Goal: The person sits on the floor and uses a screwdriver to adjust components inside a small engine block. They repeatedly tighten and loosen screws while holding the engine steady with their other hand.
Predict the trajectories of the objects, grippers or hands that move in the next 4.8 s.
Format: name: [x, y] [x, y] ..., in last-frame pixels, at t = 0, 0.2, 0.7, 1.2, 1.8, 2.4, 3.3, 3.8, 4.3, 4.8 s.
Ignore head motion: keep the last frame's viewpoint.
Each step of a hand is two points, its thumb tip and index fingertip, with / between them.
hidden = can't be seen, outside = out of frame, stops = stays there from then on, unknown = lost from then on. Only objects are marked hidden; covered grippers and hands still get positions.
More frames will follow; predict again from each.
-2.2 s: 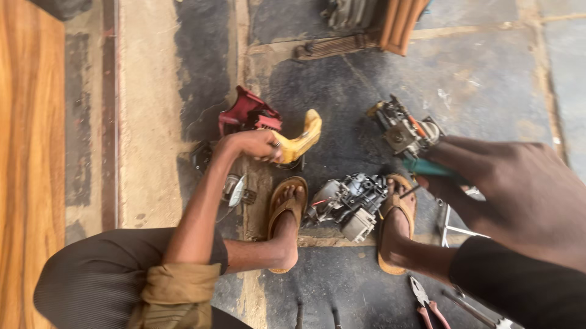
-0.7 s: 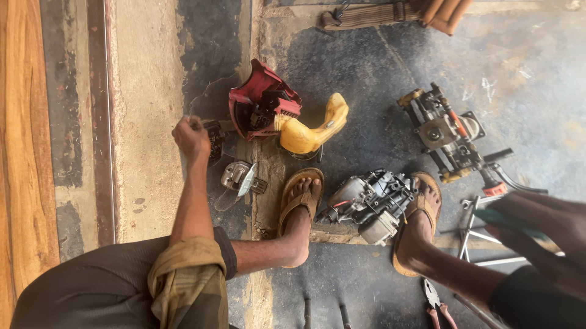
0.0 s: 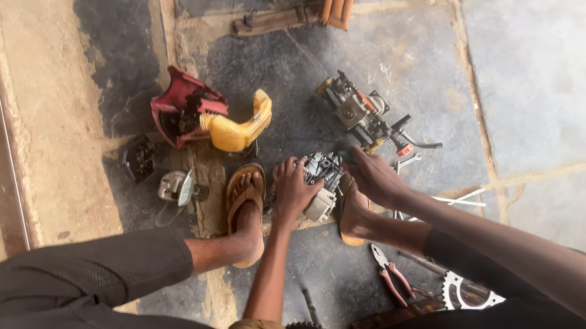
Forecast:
left hand: [325, 180]/[305, 158] [321, 207]/[305, 158] [322, 206]/[305, 160] [333, 217]/[295, 164] [337, 214]/[298, 165] [338, 212]/[304, 159] [331, 173]/[331, 163] [323, 169]/[330, 160] [327, 173]/[328, 162] [328, 167]/[329, 166]
right hand: [346, 166]/[352, 162] [335, 167]/[342, 162] [340, 162]/[341, 159] [337, 174]/[326, 161] [322, 155]/[326, 164] [333, 177]/[329, 166] [337, 171]/[350, 157] [329, 178]/[332, 147] [336, 167]/[346, 161] [330, 175]/[342, 146]

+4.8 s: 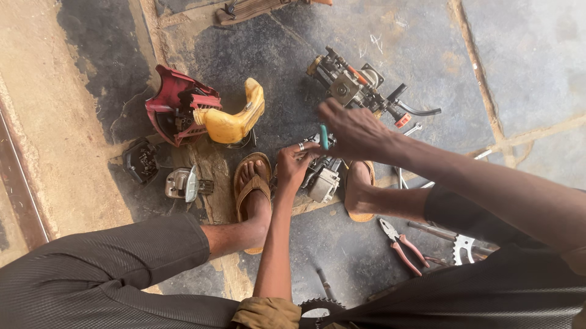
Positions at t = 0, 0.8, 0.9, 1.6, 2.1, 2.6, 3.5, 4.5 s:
teal T-handle screwdriver: [324, 138] [323, 143] [318, 151] [326, 137] [326, 152] [326, 147] [326, 140] hidden
left hand: [320, 150]/[321, 148] [324, 155]/[322, 150] [324, 158]/[321, 158] [321, 154]/[322, 144] [324, 155]/[325, 147] [320, 154]/[321, 147] [319, 154]/[321, 144] [311, 159]/[317, 156]
right hand: [322, 156]/[330, 127] [328, 147]/[319, 138] [330, 148]/[313, 147] [334, 140]/[335, 124] [316, 166]/[325, 143] [336, 166]/[314, 160] [324, 152]/[331, 138] [322, 161]/[306, 157]

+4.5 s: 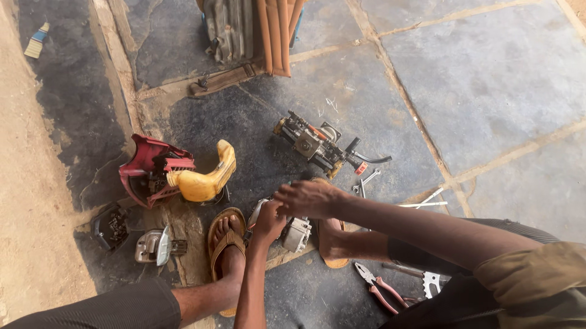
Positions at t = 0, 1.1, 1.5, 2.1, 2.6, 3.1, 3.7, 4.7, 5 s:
teal T-handle screwdriver: hidden [285, 188] [290, 200] hidden hidden [292, 200] [289, 196] [292, 197] [292, 186]
left hand: [285, 208]/[290, 204] [291, 203]/[290, 195] [288, 198]/[291, 198] [291, 202]/[293, 197] [289, 202]/[289, 200] [293, 200]/[291, 193] [293, 199]/[292, 193] stops
right hand: [295, 209]/[280, 206] [292, 192]/[288, 180] [291, 210]/[279, 192] [289, 196]/[291, 182] [284, 196]/[293, 183] [293, 190]/[283, 185] [289, 193]/[281, 181] [284, 191]/[284, 186] [287, 196]/[312, 190]

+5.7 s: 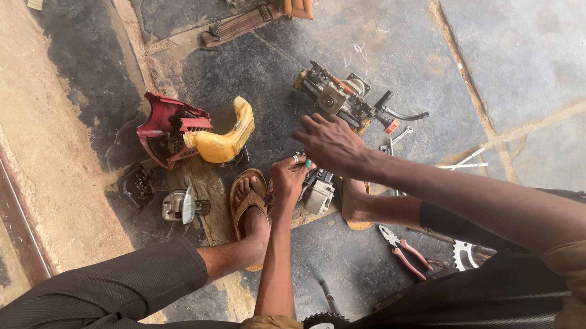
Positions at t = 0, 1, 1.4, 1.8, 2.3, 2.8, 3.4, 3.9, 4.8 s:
teal T-handle screwdriver: [308, 163] [304, 146] [307, 147] [308, 161] [307, 155] [309, 165] [301, 152] [307, 154] hidden
left hand: [309, 166]/[311, 160] [305, 169]/[313, 169] [314, 168]/[313, 162] [313, 167]/[311, 162] [309, 168]/[313, 163] [303, 161]/[306, 162] [311, 167]/[311, 158] [315, 173]/[315, 165] [309, 177]/[306, 173]
right hand: [305, 152]/[302, 137] [318, 154]/[317, 165] [303, 152]/[306, 134] [311, 147]/[304, 157] [298, 147]/[297, 144] [302, 162]/[305, 160] [313, 142]/[315, 149] [309, 158]/[291, 146] [323, 162]/[300, 153]

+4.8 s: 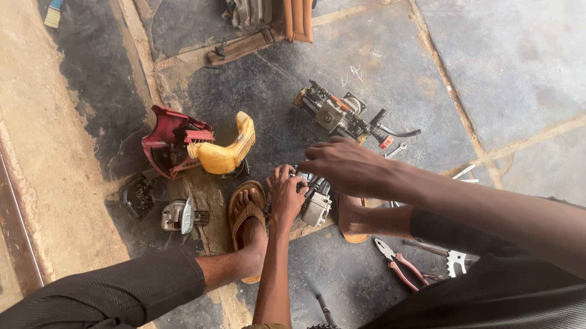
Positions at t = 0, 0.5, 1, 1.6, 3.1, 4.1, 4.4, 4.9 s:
small metal engine block: [305, 197] [301, 189] [292, 186] [296, 185] [295, 197] [294, 198] [295, 198] [299, 200]
left hand: [306, 191]/[303, 187] [312, 198]/[299, 167] [312, 194]/[298, 167] [310, 201]/[299, 166] [324, 191]/[301, 161] [327, 189]/[309, 161] [329, 198]/[310, 161] [327, 200]/[308, 161]
right hand: [320, 175]/[298, 167] [364, 221]/[315, 188] [346, 203]/[347, 196] [342, 209]/[342, 200] [375, 200]/[349, 183] [371, 196]/[346, 182] [371, 187]/[355, 179] [374, 185]/[360, 185]

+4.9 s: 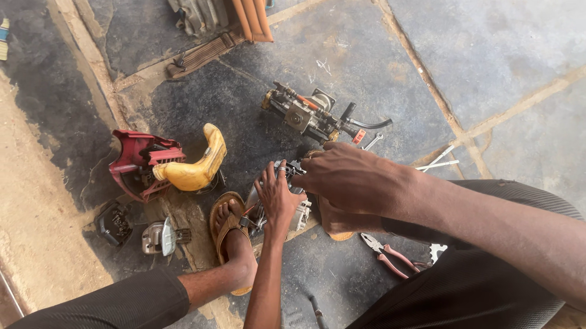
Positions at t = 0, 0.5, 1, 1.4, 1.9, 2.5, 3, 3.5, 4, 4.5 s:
black plastic engine cover: hidden [278, 184] [279, 186] [279, 183] [278, 183] [281, 185] [287, 191] [284, 187] [242, 177] [111, 160]
left hand: [305, 199]/[282, 162] [289, 207]/[276, 163] [283, 217]/[276, 168] [287, 213]/[276, 154] [288, 216]/[270, 144] [288, 217]/[273, 144] [291, 223]/[276, 146] [288, 224]/[273, 144] [260, 200]/[229, 139] [141, 161]/[78, 150]
right hand: [329, 186]/[318, 187] [324, 193]/[304, 185] [331, 191]/[315, 193] [324, 200]/[305, 191] [324, 204]/[297, 185] [317, 176]/[305, 175] [324, 183]/[283, 182] [313, 168]/[277, 159] [334, 163]/[303, 157] [328, 176]/[305, 175]

